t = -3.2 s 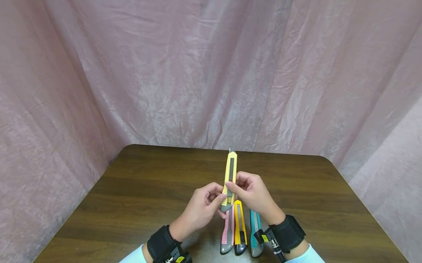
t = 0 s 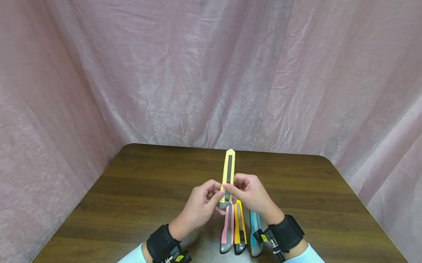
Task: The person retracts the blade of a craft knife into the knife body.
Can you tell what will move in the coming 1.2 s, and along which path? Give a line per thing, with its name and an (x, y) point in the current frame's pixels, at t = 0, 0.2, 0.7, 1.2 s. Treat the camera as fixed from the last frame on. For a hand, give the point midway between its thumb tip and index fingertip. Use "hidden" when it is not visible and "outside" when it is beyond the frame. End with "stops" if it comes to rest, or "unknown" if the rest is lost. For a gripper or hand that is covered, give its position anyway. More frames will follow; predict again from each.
pale yellow craft knife: (228, 178) (227, 178) (222, 180) (213, 211)
left hand: (223, 193) (223, 192) (221, 195) (213, 232)
right hand: (224, 188) (224, 188) (220, 188) (213, 218)

